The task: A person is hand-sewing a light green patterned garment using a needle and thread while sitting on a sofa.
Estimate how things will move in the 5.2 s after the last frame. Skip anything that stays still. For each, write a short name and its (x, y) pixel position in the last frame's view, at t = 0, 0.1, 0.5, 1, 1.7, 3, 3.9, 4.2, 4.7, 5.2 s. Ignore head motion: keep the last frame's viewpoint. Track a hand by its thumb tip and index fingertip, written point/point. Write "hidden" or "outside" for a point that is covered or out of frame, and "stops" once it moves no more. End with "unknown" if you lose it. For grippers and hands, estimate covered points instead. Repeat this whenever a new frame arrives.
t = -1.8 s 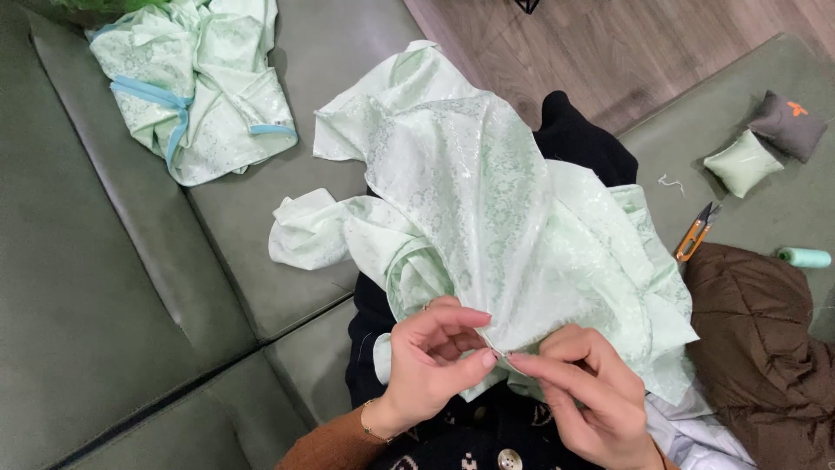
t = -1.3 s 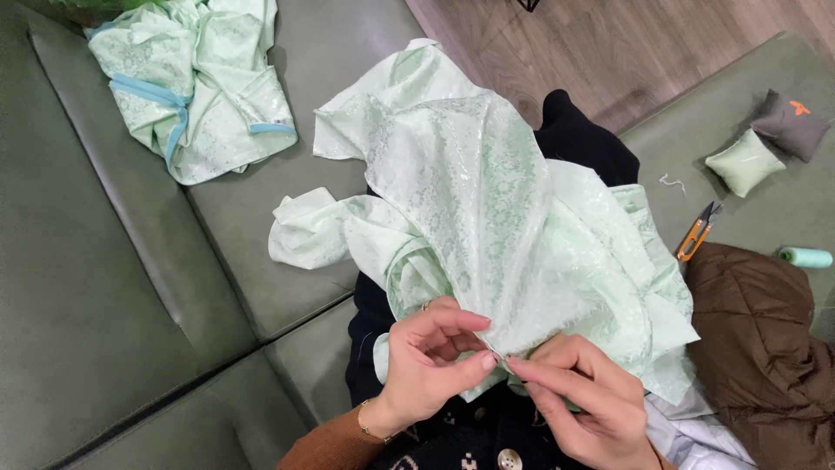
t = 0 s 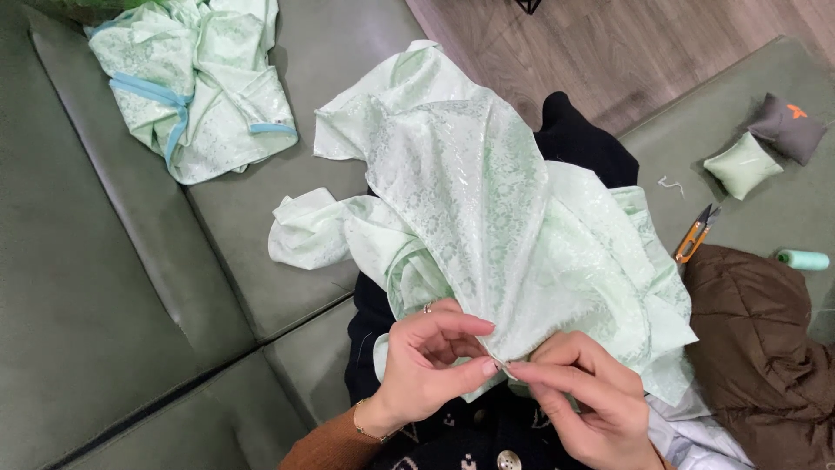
sewing needle with thread: (502, 366) (501, 365) (503, 360) (499, 353) (498, 361) (500, 362) (496, 359) (498, 349) (490, 343) (490, 345)
left hand: (494, 367)/(489, 330) (494, 367)/(487, 327) (496, 363)/(486, 323) (489, 353)/(487, 328) (489, 359)/(485, 331) (489, 362)/(485, 321) (491, 362)/(483, 319) (491, 355)/(476, 316) (481, 343)/(475, 316) (483, 347)/(475, 310)
right hand: (529, 377)/(513, 363) (527, 378)/(513, 365) (528, 373)/(516, 360) (535, 376)/(514, 357) (523, 376)/(509, 362) (533, 377)/(514, 363) (523, 366)/(510, 359) (517, 358)/(510, 348) (521, 357)/(504, 345) (523, 355)/(504, 347)

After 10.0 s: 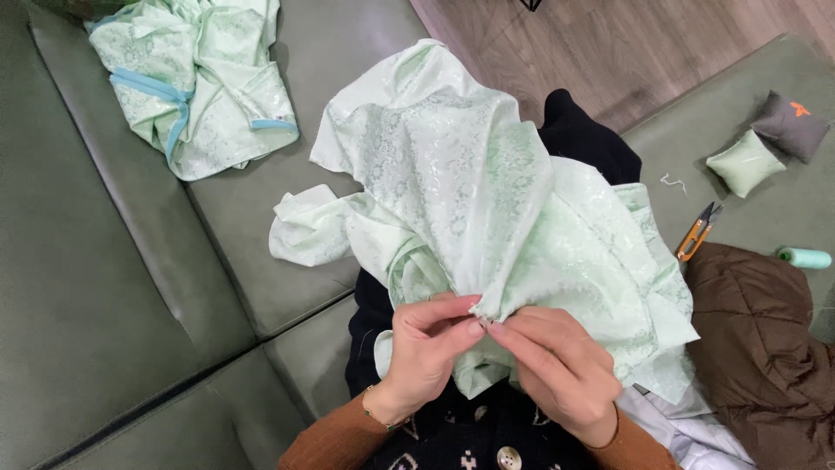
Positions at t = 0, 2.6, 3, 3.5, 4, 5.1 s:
sewing needle with thread: (484, 321) hidden hidden (527, 348) (493, 322) (488, 322)
left hand: (480, 328)/(476, 303) (529, 326)/(542, 303) (539, 317)/(545, 311) (478, 305)/(469, 294) (478, 321)/(475, 296) (483, 326)/(478, 300)
right hand: (507, 334)/(498, 325) (817, 355)/(774, 357) (597, 403)/(591, 413) (540, 341)/(536, 346) (507, 335)/(504, 321) (509, 337)/(501, 323)

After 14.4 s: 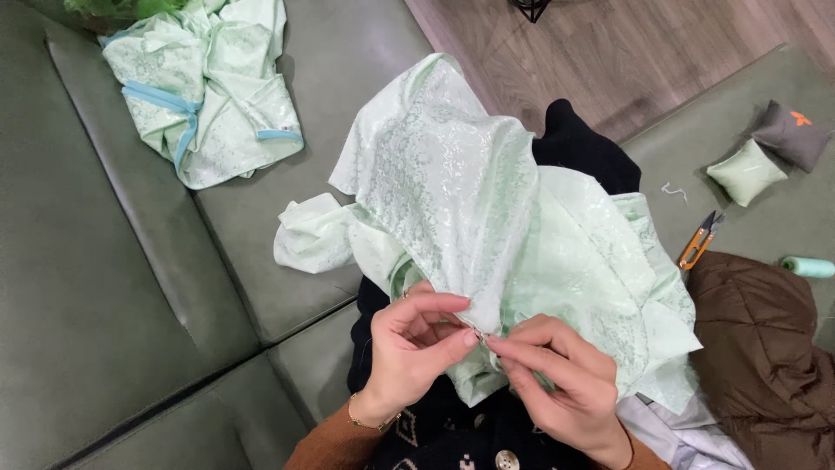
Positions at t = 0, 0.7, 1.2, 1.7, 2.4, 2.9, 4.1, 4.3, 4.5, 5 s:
sewing needle with thread: (481, 336) (482, 332) (478, 323) (476, 327) (480, 326) (480, 330) (477, 318) (472, 314) (473, 320) (474, 323)
left hand: (474, 337)/(465, 304) (477, 337)/(468, 299) (468, 322)/(462, 297) (470, 331)/(462, 296) (469, 329)/(455, 297) (471, 334)/(460, 298) (471, 327)/(460, 297) (463, 316)/(459, 297) (464, 318)/(458, 294) (468, 324)/(460, 293)
right hand: (506, 350)/(493, 339) (503, 342)/(493, 330) (509, 339)/(493, 326) (505, 341)/(491, 329) (500, 348)/(492, 326) (508, 341)/(489, 331) (504, 331)/(494, 318) (504, 329)/(492, 318) (503, 330)/(488, 320) (506, 329)/(487, 323)

